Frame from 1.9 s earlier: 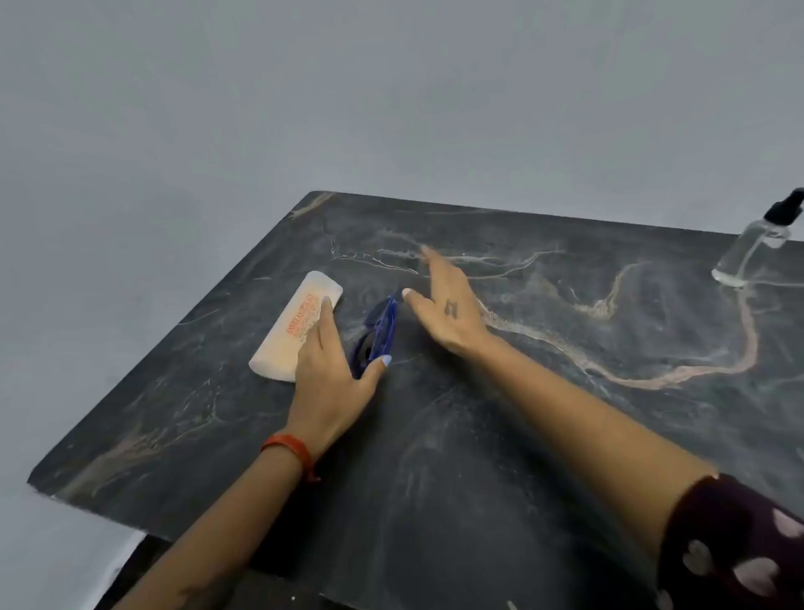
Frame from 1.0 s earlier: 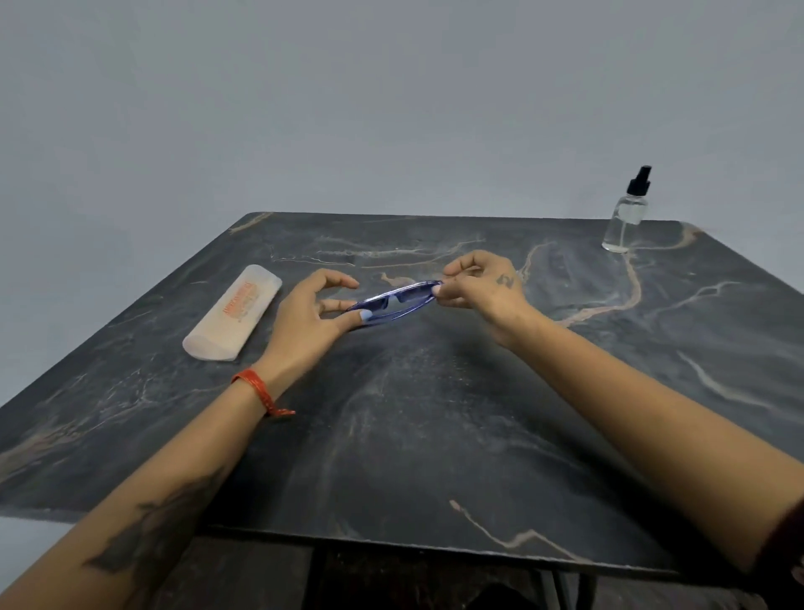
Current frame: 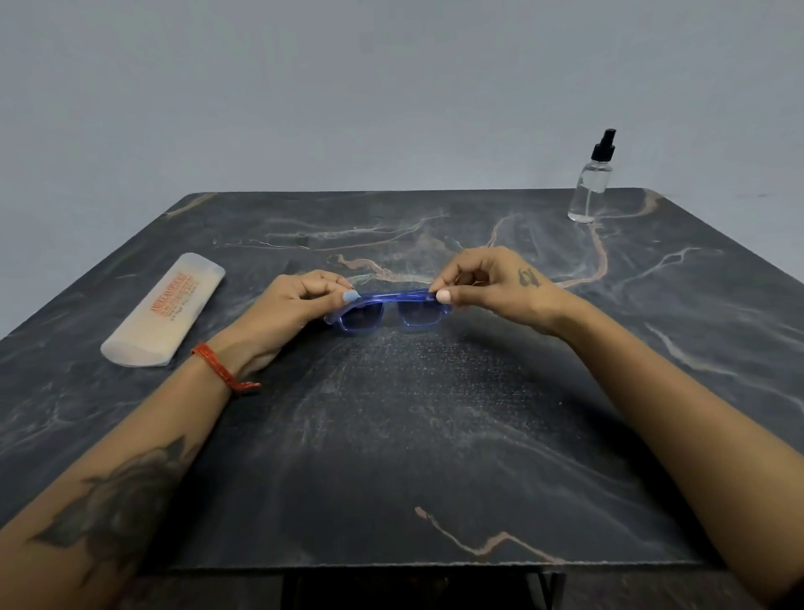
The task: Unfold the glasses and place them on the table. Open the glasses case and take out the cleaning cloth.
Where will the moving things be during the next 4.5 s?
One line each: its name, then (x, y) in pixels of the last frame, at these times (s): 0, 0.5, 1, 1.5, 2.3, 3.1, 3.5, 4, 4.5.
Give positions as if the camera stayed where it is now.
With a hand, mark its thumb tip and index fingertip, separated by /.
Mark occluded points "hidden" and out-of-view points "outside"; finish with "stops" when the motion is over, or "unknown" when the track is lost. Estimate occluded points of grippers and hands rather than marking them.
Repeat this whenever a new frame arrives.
blue-framed glasses: (391, 308) (384, 296) (388, 304) (393, 316) (397, 323) stops
white plastic glasses case: (165, 309) (165, 309) (165, 309) (165, 309) (165, 309) (165, 309) (165, 309) (165, 309) (182, 308)
left hand: (354, 299)/(358, 308) (333, 266)/(354, 273) (344, 292)/(349, 273) (350, 315)/(343, 292) (350, 327)/(349, 303) (323, 321)/(314, 276) (193, 290)/(138, 240) (216, 334)/(128, 264) (198, 339)/(167, 286)
right hand: (436, 298)/(432, 295) (429, 286)/(435, 284) (440, 286)/(435, 279) (448, 299)/(448, 293) (450, 313)/(455, 305) (443, 330)/(454, 322) (224, 328)/(235, 298) (154, 260)/(202, 218) (189, 262)/(229, 242)

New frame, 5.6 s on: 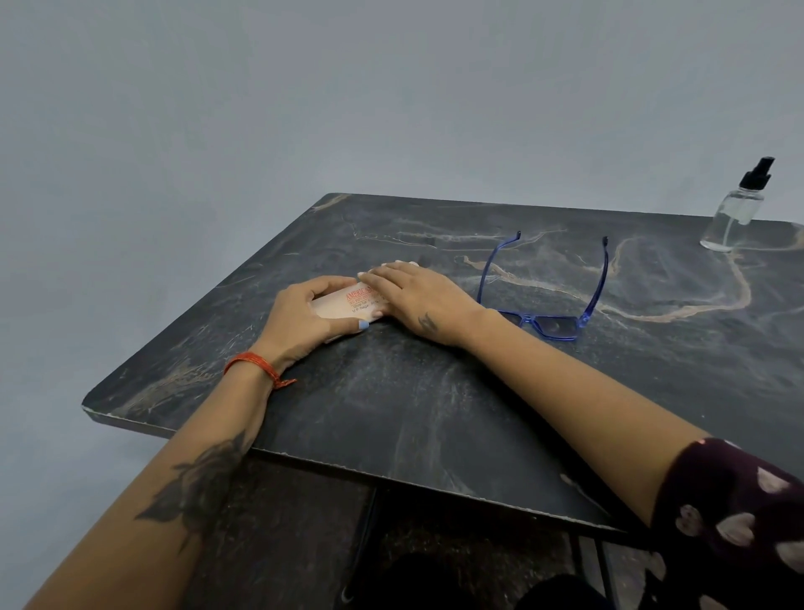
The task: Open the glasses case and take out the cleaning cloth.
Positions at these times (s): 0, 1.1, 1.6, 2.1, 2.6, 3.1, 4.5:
white plastic glasses case: (354, 303) (356, 303) (358, 292) (360, 291) (356, 288) (356, 288) (364, 290)
yellow cleaning cloth: hidden (354, 306) (354, 306) (354, 306) (349, 304) (349, 303) (431, 285)
left hand: (368, 322)/(358, 281) (357, 287)/(354, 277) (340, 268)/(341, 276) (337, 263)/(330, 280) (335, 265)/(328, 276) (335, 267)/(328, 276) (353, 298)/(355, 283)
right hand: (373, 305)/(362, 268) (372, 283)/(374, 271) (372, 302)/(371, 302) (384, 266)/(390, 262) (379, 281)/(390, 270) (382, 279)/(386, 272) (444, 270)/(444, 254)

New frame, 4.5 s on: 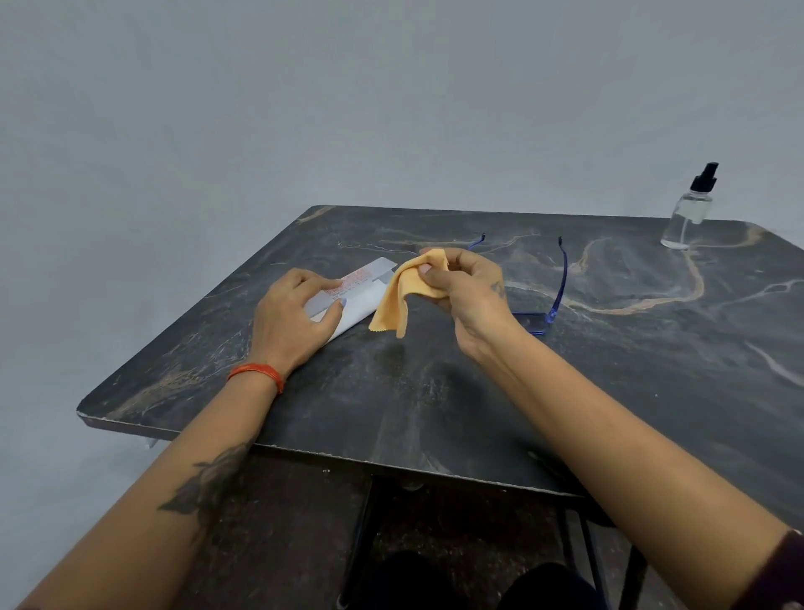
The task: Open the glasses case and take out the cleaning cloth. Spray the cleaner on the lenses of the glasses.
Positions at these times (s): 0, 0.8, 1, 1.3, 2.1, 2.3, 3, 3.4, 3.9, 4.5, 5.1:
white plastic glasses case: (350, 297) (349, 293) (327, 300) stops
yellow cleaning cloth: (407, 284) (438, 299) (456, 296) (470, 328) (482, 358) stops
clear spray bottle with black nozzle: (690, 211) (690, 211) (690, 211) (690, 211) (690, 211) (690, 211) (690, 211) (690, 211) (692, 213) (714, 244) (687, 317)
left hand: (337, 301)/(339, 287) (360, 286)/(348, 268) (447, 328)/(441, 296) (430, 328)/(435, 321) (433, 334)/(430, 310) (505, 337)/(502, 316) (710, 240)/(678, 203) (688, 225)/(653, 195) (683, 224)/(681, 222) (716, 264)/(694, 249) (683, 334)/(659, 303)
right hand: (420, 271)/(419, 257) (449, 283)/(450, 268) (460, 280)/(462, 268) (498, 311)/(506, 301) (528, 349)/(540, 335) (559, 344)/(568, 332) (720, 217)/(742, 207) (693, 214)/(739, 204) (675, 228)/(692, 225) (697, 271)/(715, 257) (663, 344)/(685, 321)

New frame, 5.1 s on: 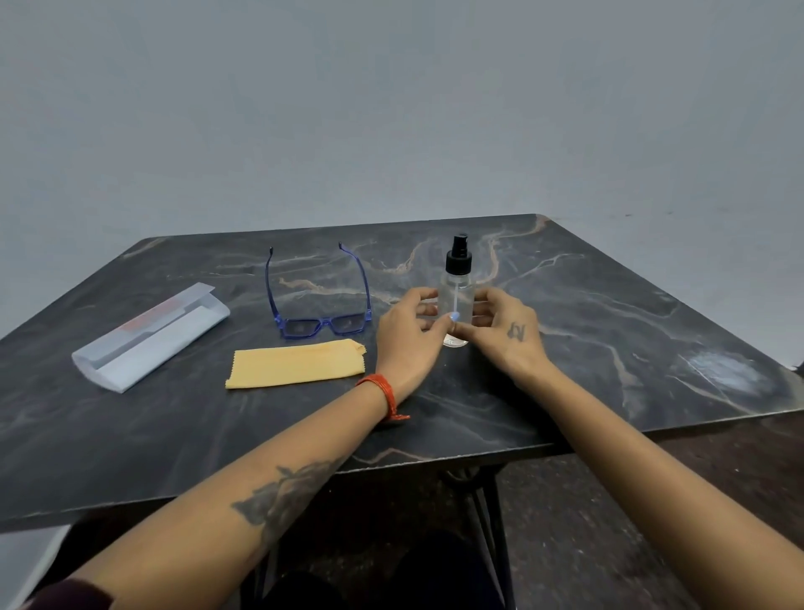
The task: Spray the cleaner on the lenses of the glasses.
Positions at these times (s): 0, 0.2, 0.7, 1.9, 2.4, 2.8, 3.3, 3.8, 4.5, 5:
blue-framed glasses: (324, 323) (324, 323) (324, 323) (321, 318) (317, 307) (318, 298) (320, 300) (321, 300) (319, 298) (317, 293)
clear spray bottle with black nozzle: (456, 296) (456, 296) (449, 294) (449, 294) (449, 294) (449, 294) (449, 294) (442, 301) (402, 293) (345, 295)
left hand: (453, 311)/(437, 288) (453, 313)/(437, 290) (399, 298)/(388, 266) (276, 317)/(275, 297) (272, 308)/(268, 287) (273, 306)/(268, 285) (276, 309)/(271, 285) stops
right hand: (443, 321)/(458, 299) (441, 324)/(458, 300) (410, 289)/(434, 254) (365, 298)/(358, 290) (365, 287)/(363, 278) (395, 286)/(413, 253) (416, 291)/(447, 253) (423, 308)/(435, 262) (369, 286)/(400, 216) (338, 310)/(314, 227)

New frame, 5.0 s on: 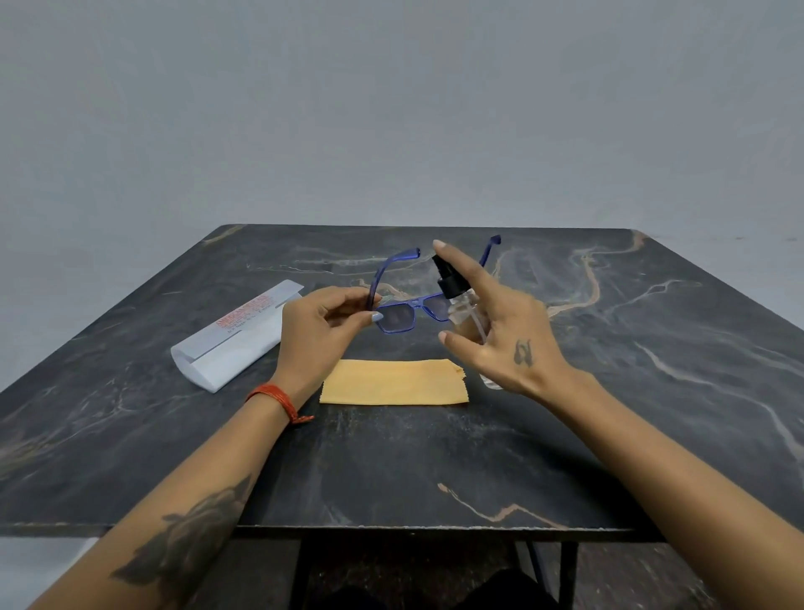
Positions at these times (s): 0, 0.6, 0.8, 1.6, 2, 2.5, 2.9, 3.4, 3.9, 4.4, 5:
blue-framed glasses: (417, 306) (410, 289) (409, 287) (413, 287) (414, 287) (415, 287) (414, 288) (415, 288) (404, 291) stops
clear spray bottle with black nozzle: (469, 317) (471, 328) (469, 329) (463, 330) (475, 318) (491, 313) (489, 312) (489, 312) (547, 290) (547, 303) (546, 309)
left hand: (376, 314)/(375, 287) (366, 305)/(364, 286) (364, 303)/(364, 284) (370, 305)/(371, 290) (368, 306)/(369, 289) (367, 305)/(368, 288) (367, 305)/(367, 289) (368, 304)/(367, 287) (364, 304)/(360, 286) (360, 304)/(357, 285) (358, 303)/(354, 282)
right hand: (451, 330)/(442, 237) (462, 349)/(447, 259) (463, 347)/(447, 260) (455, 339)/(437, 256) (466, 335)/(463, 243) (486, 321)/(481, 245) (489, 323)/(480, 241) (487, 322)/(477, 240) (526, 289)/(583, 218) (523, 300)/(561, 248) (522, 288)/(586, 237)

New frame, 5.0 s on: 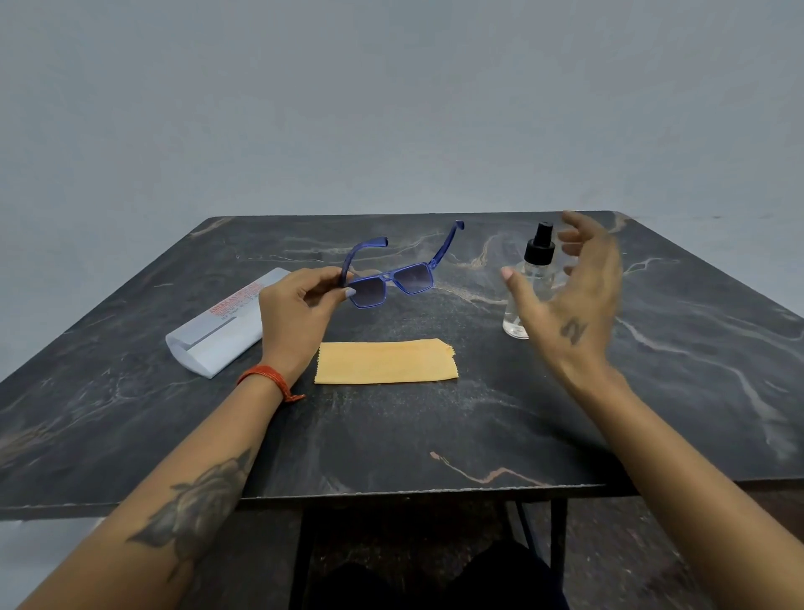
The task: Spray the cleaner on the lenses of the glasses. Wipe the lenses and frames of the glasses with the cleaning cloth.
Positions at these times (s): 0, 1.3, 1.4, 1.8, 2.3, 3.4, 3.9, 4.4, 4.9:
blue-framed glasses: (389, 278) (372, 273) (366, 279) (380, 288) (388, 302) (403, 282) (402, 276) (403, 276) (399, 270)
yellow cleaning cloth: (386, 361) (399, 310) (399, 305) (411, 290) (387, 286) (378, 306) (375, 296) (383, 304) (369, 294)
left hand: (349, 287)/(344, 267) (355, 288)/(352, 266) (356, 289)/(352, 266) (360, 290)/(352, 266) (366, 294)/(361, 267) (363, 300)/(359, 276) (365, 300)/(358, 273) (363, 306)/(359, 284) (357, 298)/(357, 278)
right hand: (506, 265)/(565, 215) (392, 293)/(392, 281) (390, 289)/(394, 278) (405, 263)/(414, 254) (402, 285)/(395, 275) (405, 328)/(386, 314) (397, 325)/(377, 292) (397, 310)/(392, 311) (391, 320)/(369, 288)

